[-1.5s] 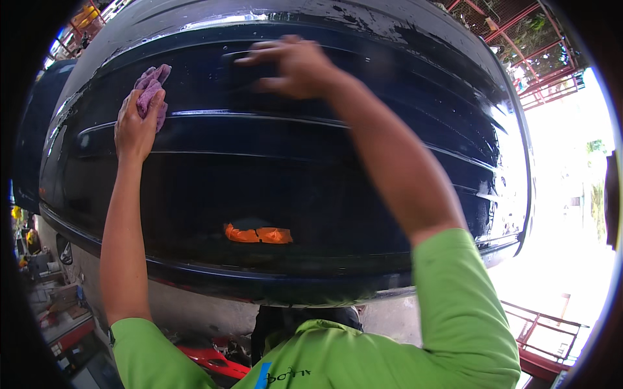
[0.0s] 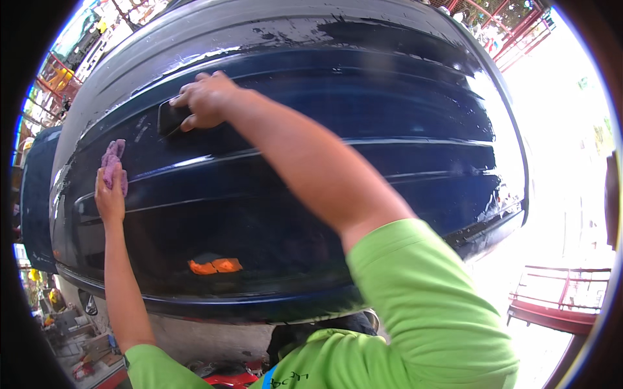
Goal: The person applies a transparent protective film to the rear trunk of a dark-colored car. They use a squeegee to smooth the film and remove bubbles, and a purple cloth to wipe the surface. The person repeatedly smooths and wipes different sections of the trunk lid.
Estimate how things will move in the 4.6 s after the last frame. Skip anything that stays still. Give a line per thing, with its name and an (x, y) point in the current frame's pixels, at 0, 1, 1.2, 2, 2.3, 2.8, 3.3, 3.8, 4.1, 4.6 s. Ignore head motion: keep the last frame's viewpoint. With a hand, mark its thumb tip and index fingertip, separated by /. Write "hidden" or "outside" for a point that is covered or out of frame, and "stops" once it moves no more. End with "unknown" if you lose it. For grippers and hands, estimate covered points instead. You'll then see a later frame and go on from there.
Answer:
purple cloth: (115, 165) (92, 195) (93, 194) (94, 196) (92, 195) (90, 200) (90, 198) (96, 195) stops
black squeegee block: (175, 117) (415, 103) (207, 129) (138, 151) (359, 111) (120, 154) (171, 137) (367, 104) (118, 138) (260, 94)
left hand: (117, 164)/(109, 167) (100, 200)/(89, 194) (100, 198)/(89, 194) (102, 198)/(87, 194) (104, 196)/(88, 191) (96, 201)/(84, 198) (96, 200)/(88, 198) (107, 202)/(91, 193) stops
right hand: (193, 127)/(183, 103) (420, 128)/(407, 98) (220, 145)/(197, 129) (153, 157)/(140, 146) (377, 131)/(351, 106) (129, 164)/(121, 150) (185, 149)/(164, 135) (373, 125)/(362, 91) (125, 149)/(117, 132) (273, 113)/(259, 83)

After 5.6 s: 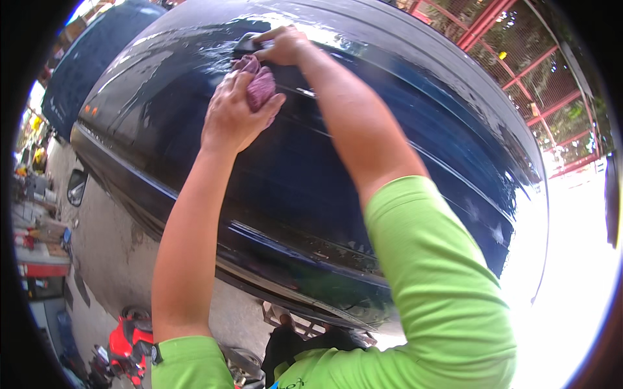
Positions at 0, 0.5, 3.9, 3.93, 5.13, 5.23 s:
purple cloth: (258, 84) (265, 78) (313, 114) (350, 125) (478, 204) (478, 204)
black squeegee block: (250, 47) (461, 139) (527, 223) (527, 223) (534, 238) (536, 238)
left hand: (279, 94)/(250, 72) (278, 97)/(252, 78) (289, 118)/(264, 80) (320, 124)/(302, 78) (528, 239)/(535, 234) (531, 241)/(537, 236)
right hand: (251, 63)/(255, 40) (459, 159)/(456, 127) (520, 233)/(523, 220) (518, 232)/(523, 218) (530, 287)/(533, 283) (529, 287)/(533, 283)

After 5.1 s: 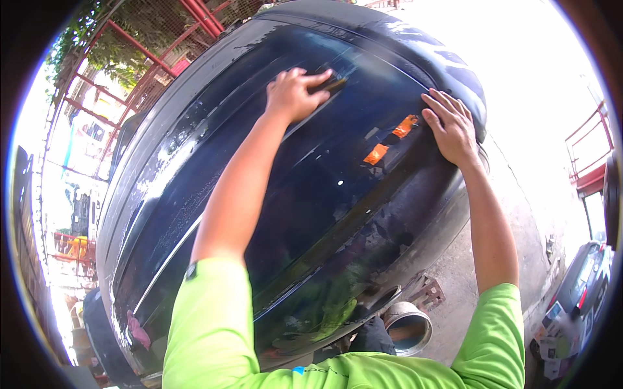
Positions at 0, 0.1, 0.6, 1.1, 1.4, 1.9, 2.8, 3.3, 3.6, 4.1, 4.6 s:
black squeegee block: (326, 86) (330, 78) (210, 162) (178, 189) (289, 80) (200, 165) (292, 91) (179, 216) (276, 100) (236, 143) (242, 145)
left hand: (320, 102)/(322, 79) (328, 95)/(329, 73) (218, 173)/(215, 149) (186, 194)/(182, 171) (288, 95)/(290, 73) (207, 173)/(206, 150) (288, 105)/(291, 82) (188, 227)/(183, 205) (272, 120)/(276, 99) (227, 165)/(234, 140) (240, 161)/(247, 139)
right hand: (426, 110)/(427, 93) (425, 111)/(427, 94) (417, 120)/(420, 94) (418, 120)/(421, 94) (416, 120)/(422, 94) (415, 120)/(421, 94) (419, 113)/(424, 92) stops

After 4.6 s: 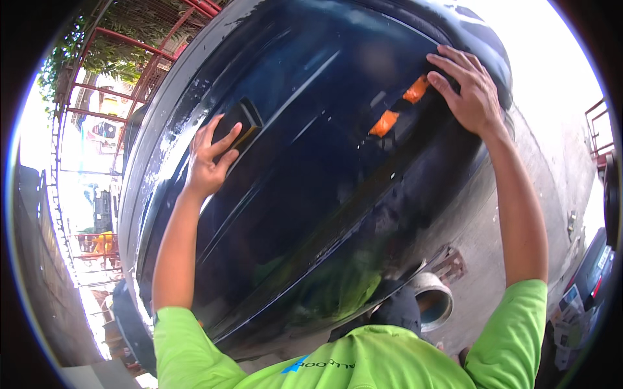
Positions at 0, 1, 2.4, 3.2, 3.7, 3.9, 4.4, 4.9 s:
black squeegee block: (238, 125) (263, 95) (291, 30) (237, 124) (332, 32) (217, 150) (242, 64) (172, 154)
left hand: (239, 142)/(243, 118) (263, 114)/(276, 91) (285, 56)/(294, 36) (237, 151)/(243, 128) (319, 59)/(335, 39) (218, 175)/(220, 156) (235, 92)/(239, 72) (180, 170)/(179, 153)
right hand: (432, 76)/(434, 57) (433, 76)/(436, 58) (439, 72)/(438, 59) (438, 72)/(440, 56) (441, 69)/(439, 56) (444, 68)/(441, 53) (447, 66)/(445, 55) (442, 70)/(443, 58)

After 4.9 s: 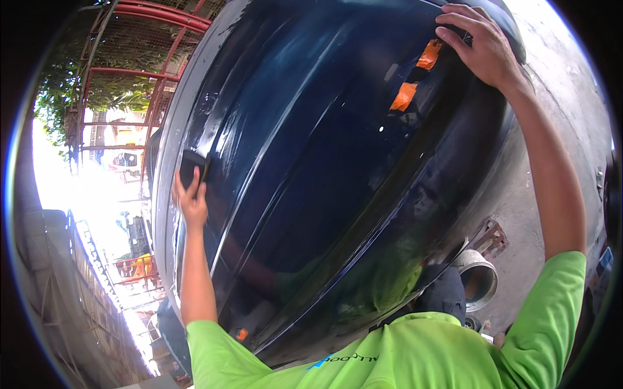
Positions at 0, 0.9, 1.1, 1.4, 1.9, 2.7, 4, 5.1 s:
black squeegee block: (193, 169) (190, 216) (267, 66) (253, 98) (254, 118) (213, 190) hidden (197, 239)
left hand: (204, 183)/(200, 167) (202, 224)/(192, 211) (276, 83)/(270, 64) (269, 114)/(262, 94) (260, 138)/(256, 114) (224, 199)/(213, 181) (260, 148)/(256, 124) (208, 242)/(192, 231)
right hand: (448, 32)/(445, 20) (454, 28)/(452, 18) (457, 25)/(453, 16) (461, 23)/(453, 13) (446, 30)/(443, 15) stops

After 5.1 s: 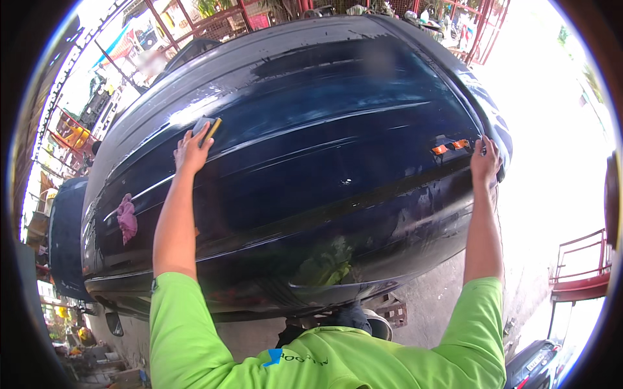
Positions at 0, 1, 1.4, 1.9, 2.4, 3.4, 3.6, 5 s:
purple cloth: (127, 218) (127, 218) (127, 218) (127, 218) (127, 218) (118, 229) stops
black squeegee block: (205, 130) (258, 175) (278, 161) (419, 153) (412, 150) (225, 119) (164, 145) (200, 124)
left hand: (212, 140)/(208, 121) (259, 202)/(254, 178) (298, 204)/(279, 165) (321, 138)/(322, 114) (366, 100)/(363, 81) (142, 207)/(136, 197) (141, 205)/(134, 196) (147, 193)/(139, 187)
right hand: (475, 141)/(478, 135) (258, 178)/(276, 155) (284, 150)/(278, 148) (400, 164)/(431, 142) (400, 164)/(416, 137) (242, 124)/(242, 109) (173, 149)/(174, 141) (196, 135)/(193, 123)

